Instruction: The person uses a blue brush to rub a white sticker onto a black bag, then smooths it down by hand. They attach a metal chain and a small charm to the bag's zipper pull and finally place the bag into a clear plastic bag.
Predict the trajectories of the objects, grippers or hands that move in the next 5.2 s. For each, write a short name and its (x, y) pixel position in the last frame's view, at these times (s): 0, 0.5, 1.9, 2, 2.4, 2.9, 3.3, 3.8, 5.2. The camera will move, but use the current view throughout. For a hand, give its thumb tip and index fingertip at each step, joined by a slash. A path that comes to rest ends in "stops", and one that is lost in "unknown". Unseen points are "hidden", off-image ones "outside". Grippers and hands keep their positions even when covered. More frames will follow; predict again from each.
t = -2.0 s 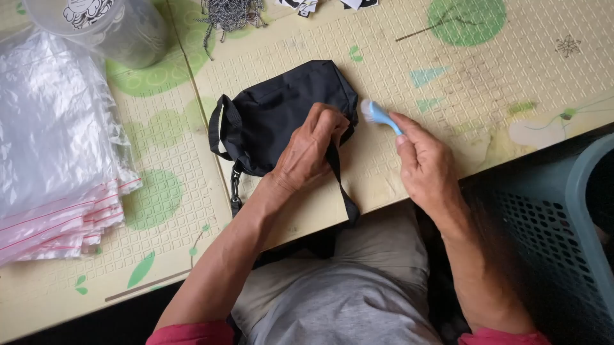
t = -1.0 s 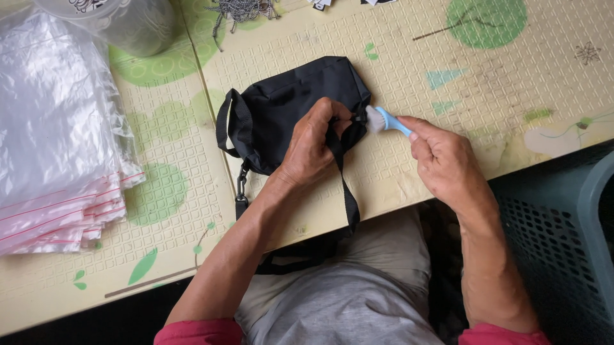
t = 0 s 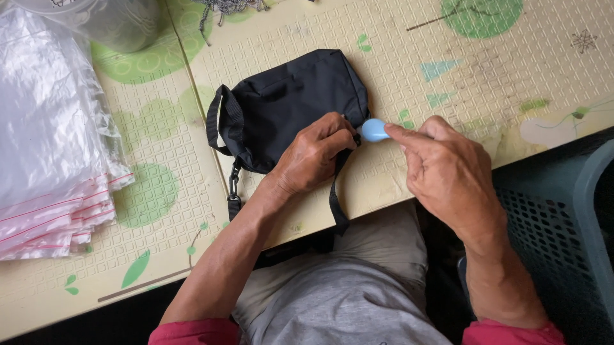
blue brush: (390, 132) (402, 127) (364, 119) (364, 135) (395, 108) (441, 105) (385, 112) (392, 112) (449, 82)
left hand: (327, 138)/(351, 145) (353, 132)/(343, 123) (336, 108)/(335, 112) (334, 109)/(332, 113) (328, 102)/(329, 102) (371, 158)/(379, 136) (342, 129)/(319, 116) (254, 122)/(226, 123) (276, 99)/(255, 86)
right hand: (415, 148)/(385, 125) (420, 144)/(404, 120) (387, 139)/(365, 114) (382, 152)/(361, 130) (409, 123)/(395, 98) (454, 127)/(445, 91) (395, 130)/(385, 105) (401, 126)/(391, 100) (452, 102)/(454, 78)

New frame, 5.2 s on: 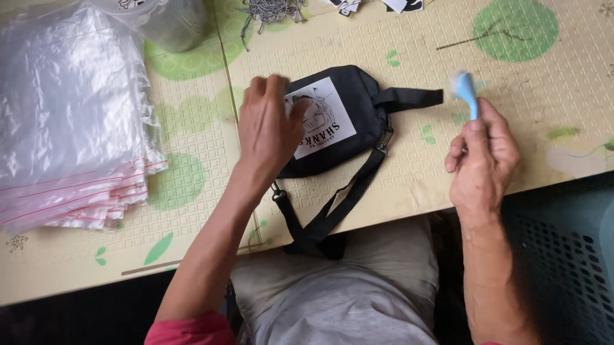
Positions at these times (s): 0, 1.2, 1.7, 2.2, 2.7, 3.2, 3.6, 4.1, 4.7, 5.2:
black bag with white picture patch: (321, 122) (313, 126) (311, 126) (310, 124) (310, 125) stops
blue brush: (472, 102) (400, 132) (390, 113) (387, 99) (376, 205) (324, 116) (311, 114) (267, 117) (280, 106) (274, 120)
left hand: (304, 104)/(285, 90) (359, 113)/(359, 103) (353, 112)/(352, 105) (354, 113)/(356, 102) (375, 114)/(358, 99) (255, 130)/(245, 129) (239, 132)/(229, 128) (239, 132)/(232, 133) (239, 129)/(234, 129) (255, 145)/(234, 133)
right hand: (474, 121)/(478, 98) (409, 141)/(399, 125) (400, 118)/(387, 108) (391, 109)/(378, 96) (392, 213)/(373, 200) (330, 129)/(319, 111) (319, 125)/(309, 117) (283, 123)/(264, 119) (291, 112)/(276, 102) (272, 146)/(273, 114)

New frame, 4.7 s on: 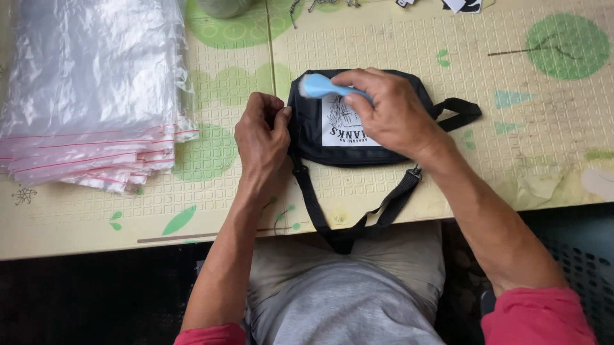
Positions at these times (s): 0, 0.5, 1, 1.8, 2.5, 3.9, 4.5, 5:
blue brush: (338, 89) (323, 104) (324, 101) (356, 149) (411, 145) (395, 136) (429, 151) (414, 110)
left hand: (285, 108)/(279, 107) (299, 127)/(279, 111) (285, 127)/(280, 122) (280, 125)/(287, 116) (287, 129)/(293, 116) (291, 130)/(297, 114) (292, 131)/(297, 115) (343, 98)/(342, 83)
right hand: (349, 97)/(334, 85) (316, 130)/(324, 97) (315, 128)/(317, 92) (362, 153)/(346, 157) (423, 161)/(407, 140) (405, 147)/(382, 136) (440, 164)/(415, 154) (420, 119)/(410, 100)

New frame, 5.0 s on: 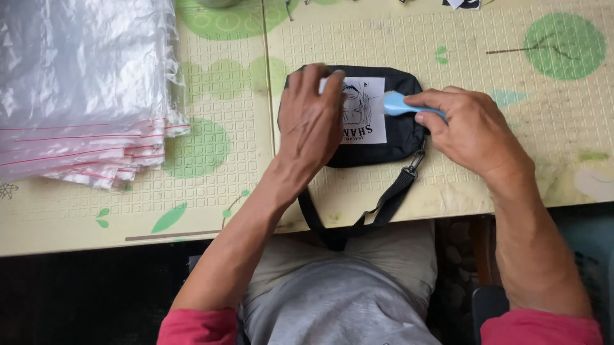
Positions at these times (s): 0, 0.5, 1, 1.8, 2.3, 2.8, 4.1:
blue brush: (413, 106) (388, 54) (426, 60) (464, 55) (463, 73) (473, 83) (426, 81)
left hand: (340, 92)/(339, 78) (346, 94)/(352, 83) (349, 95)/(349, 87) (343, 100)/(353, 90) (360, 92)/(387, 64) (399, 80)/(419, 80) (408, 91)/(403, 107)
right hand: (418, 116)/(409, 97) (395, 62)/(382, 43) (447, 64)/(425, 64) (481, 53)/(461, 52) (468, 85)/(458, 66) (477, 95)/(468, 74) (435, 89)/(421, 79)

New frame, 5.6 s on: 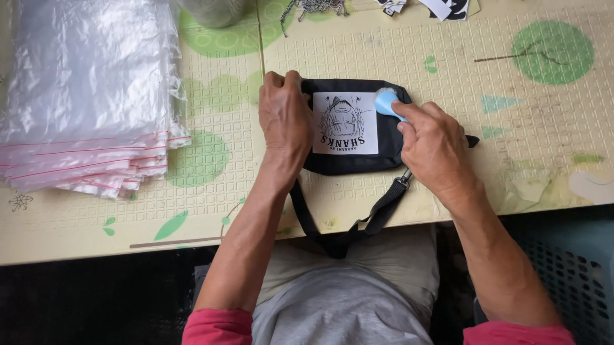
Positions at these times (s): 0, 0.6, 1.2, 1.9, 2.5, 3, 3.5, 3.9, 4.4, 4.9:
blue brush: (397, 111) (397, 107) (328, 62) (293, 108) (320, 75) (315, 80) (454, 71) (388, 168) (362, 156) (471, 171)
left hand: (299, 98)/(296, 90) (331, 135)/(327, 103) (329, 133)/(324, 108) (332, 134)/(325, 109) (337, 134)/(315, 100) (333, 131)/(306, 101) (337, 131)/(311, 102) (312, 107)/(308, 121) (293, 109)/(302, 105) (338, 187)/(336, 151)
right hand: (402, 124)/(393, 107) (405, 122)/(394, 106) (319, 59)/(316, 66) (299, 107)/(279, 105) (328, 76)/(313, 72) (324, 84)/(308, 75) (462, 81)/(455, 63) (403, 172)/(373, 162) (373, 169)/(351, 158) (476, 183)/(471, 158)

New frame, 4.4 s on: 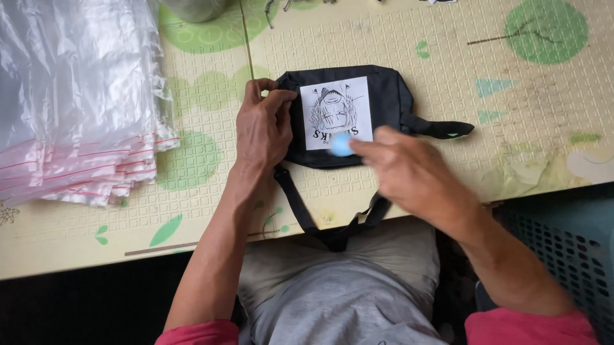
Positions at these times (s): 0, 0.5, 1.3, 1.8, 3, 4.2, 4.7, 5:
black bag with white picture patch: (342, 116) (340, 117) (340, 116) (341, 108) (343, 98) stops
blue brush: (358, 149) (470, 158) (344, 167) (501, 144) (491, 99) stops
left hand: (284, 104)/(293, 99) (335, 182)/(330, 145) (332, 128)/(322, 138) (332, 116)/(310, 126) (333, 111)/(323, 116) (357, 116)/(338, 109) (369, 123)/(343, 118) (359, 127)/(350, 119)
right hand: (370, 162)/(347, 151) (476, 169)/(470, 144) (354, 180)/(339, 168) (500, 154)/(504, 133) (372, 131)/(381, 117) (355, 140)/(382, 79) (384, 107)/(396, 81) (374, 97)/(397, 82)

